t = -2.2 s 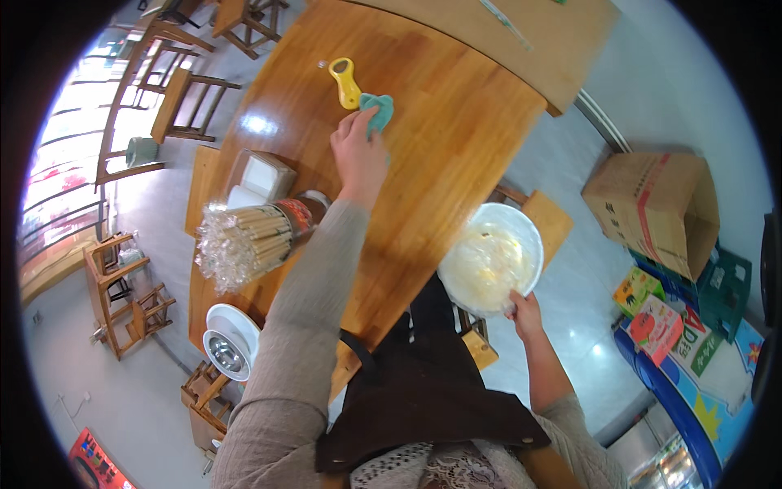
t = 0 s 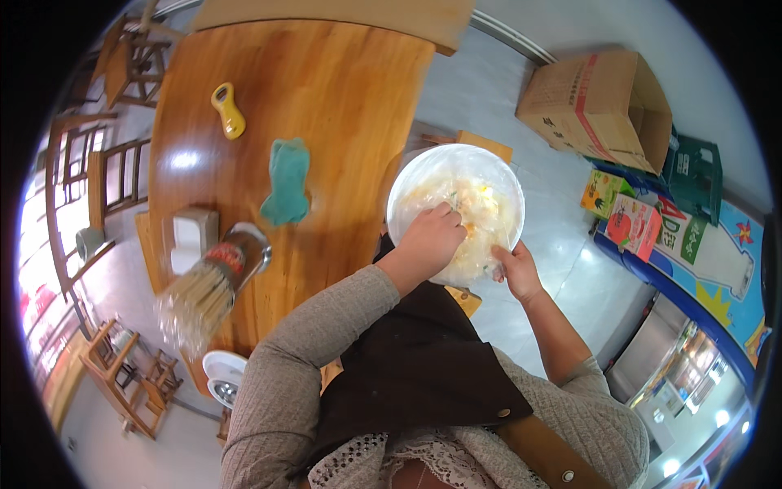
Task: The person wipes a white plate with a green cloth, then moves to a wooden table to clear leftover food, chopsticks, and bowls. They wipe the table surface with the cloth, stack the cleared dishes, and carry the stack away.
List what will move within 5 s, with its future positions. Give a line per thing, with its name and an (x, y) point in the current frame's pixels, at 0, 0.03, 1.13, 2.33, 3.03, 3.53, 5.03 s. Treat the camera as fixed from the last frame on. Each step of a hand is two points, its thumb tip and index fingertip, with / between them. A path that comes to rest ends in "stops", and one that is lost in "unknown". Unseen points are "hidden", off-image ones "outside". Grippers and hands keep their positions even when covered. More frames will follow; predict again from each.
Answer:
white plate: (456, 214) (451, 219) (312, 380) (264, 338) (264, 338) (264, 338) (268, 329)
plastic bag with leftover food: (464, 220) (462, 221) (338, 312) (327, 287) (319, 288) (308, 381) hidden
left hand: (459, 242)/(462, 236) (454, 249)/(457, 242) (289, 387)/(292, 380) (313, 367)/(309, 356) (333, 386)/(317, 366) (319, 444)/(297, 445) (237, 375)/(235, 368)
right hand: (496, 245)/(493, 241) (492, 249)/(490, 244) (355, 361)/(354, 354) (332, 307)/(333, 302) (309, 352)/(306, 348) (300, 423)/(297, 415) (320, 314)/(324, 307)

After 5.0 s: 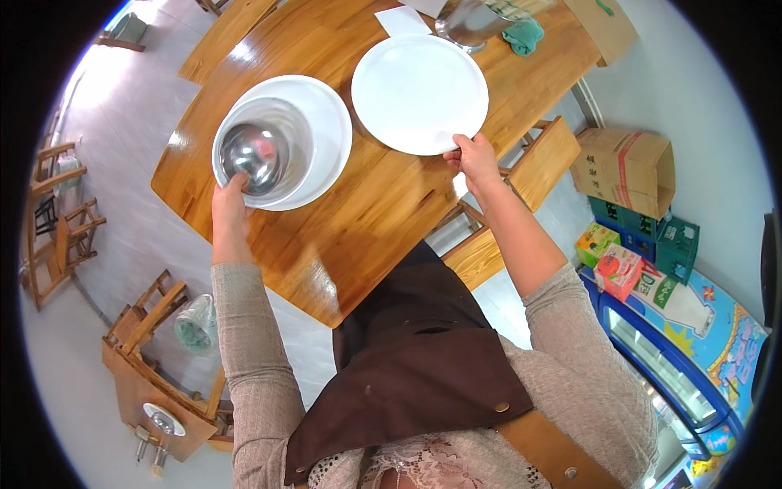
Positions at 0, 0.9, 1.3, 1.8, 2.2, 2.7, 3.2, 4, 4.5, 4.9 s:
white plate: (419, 94) (353, 150) stops
white bowl: (263, 152) (300, 167) (306, 161) (338, 169) stops
steel bowl: (253, 156) (292, 174) (302, 166) (343, 173) stops
left hand: (244, 171)/(242, 168) (265, 182)/(262, 170) (255, 174)/(254, 178) (257, 199)/(255, 209) (379, 345)/(376, 339) (374, 306)/(369, 304) (359, 222)/(355, 211) (326, 171)/(320, 173) (435, 246)/(432, 238) (518, 118)/(511, 95)
right hand: (456, 134)/(454, 137) (435, 196)/(439, 195) (412, 266)/(415, 267) (435, 320)/(434, 318) (451, 326)/(450, 327) (431, 320)/(430, 323) (448, 289)/(448, 285) (444, 283)/(446, 279) (455, 281)/(454, 277) (490, 324)/(486, 324)

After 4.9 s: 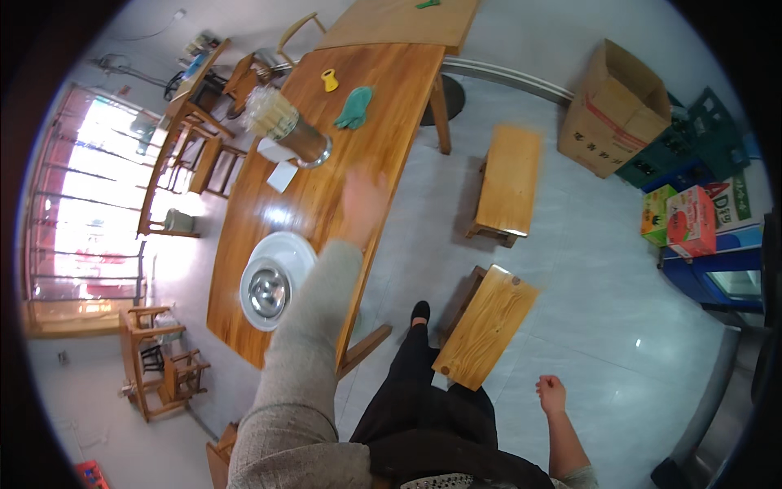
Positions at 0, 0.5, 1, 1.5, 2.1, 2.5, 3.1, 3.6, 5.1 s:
green cloth: (354, 108) (374, 112) (377, 345) (325, 463) outside outside outside outside outside
white plate: (282, 269) (282, 269) (282, 269) (303, 260) (233, 364) (217, 443) outside outside outside
white bowl: (266, 293) (266, 293) (266, 293) (294, 269) (226, 373) (211, 444) outside outside outside
steel bowl: (268, 292) (268, 292) (268, 292) (293, 267) (226, 373) (209, 444) outside hidden hidden
left hand: (382, 175)/(368, 163) (375, 128)/(370, 121) (366, 340)/(375, 341) (312, 462)/(325, 457) outside outside outside outside outside
right hand: (541, 379)/(539, 381) (512, 403)/(509, 408) (452, 303)/(453, 304) (354, 250)/(356, 253) (270, 339)/(269, 338) (222, 415)/(222, 417) (235, 470)/(237, 468) (245, 476)/(248, 473) outside

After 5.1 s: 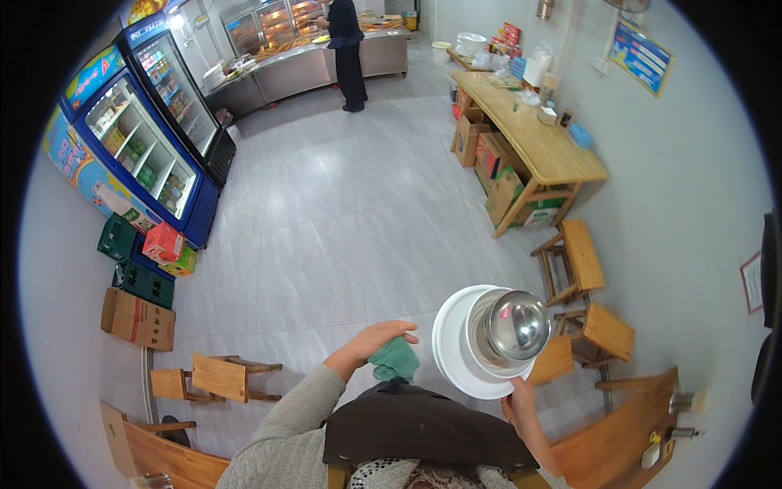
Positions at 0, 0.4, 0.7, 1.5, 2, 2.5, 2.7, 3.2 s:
green cloth: (393, 361) (370, 258) (341, 230) (383, 110) (379, 77) (397, 45) (386, 35) (368, 41)
white plate: (481, 341) (484, 227) (467, 157) (447, 78) (434, 55) (436, 43) (436, 39) (430, 29)
white plate: (478, 344) (482, 229) (466, 159) (446, 79) (433, 55) (435, 44) (436, 40) (429, 30)
white bowl: (502, 333) (497, 216) (478, 149) (454, 75) (441, 52) (442, 41) (442, 37) (436, 25)
steel bowl: (518, 325) (503, 198) (481, 128) (454, 61) (441, 41) (442, 33) (442, 29) (436, 20)
white plate: (477, 345) (482, 235) (466, 166) (447, 85) (435, 60) (437, 49) (437, 45) (432, 36)
left hand: (401, 323)/(413, 327) (360, 238)/(371, 244) (326, 219)/(342, 219) (378, 106)/(387, 107) (375, 75)/(382, 76) (392, 42)/(392, 44) (384, 33)/(381, 34) (371, 42)/(368, 41)
right hand: (509, 371)/(505, 366) (511, 246)/(508, 243) (494, 168)/(490, 169) (464, 78)/(464, 81) (446, 52)/(448, 58) (448, 41)/(448, 43) (448, 37)/(449, 39) (439, 25)/(438, 28)

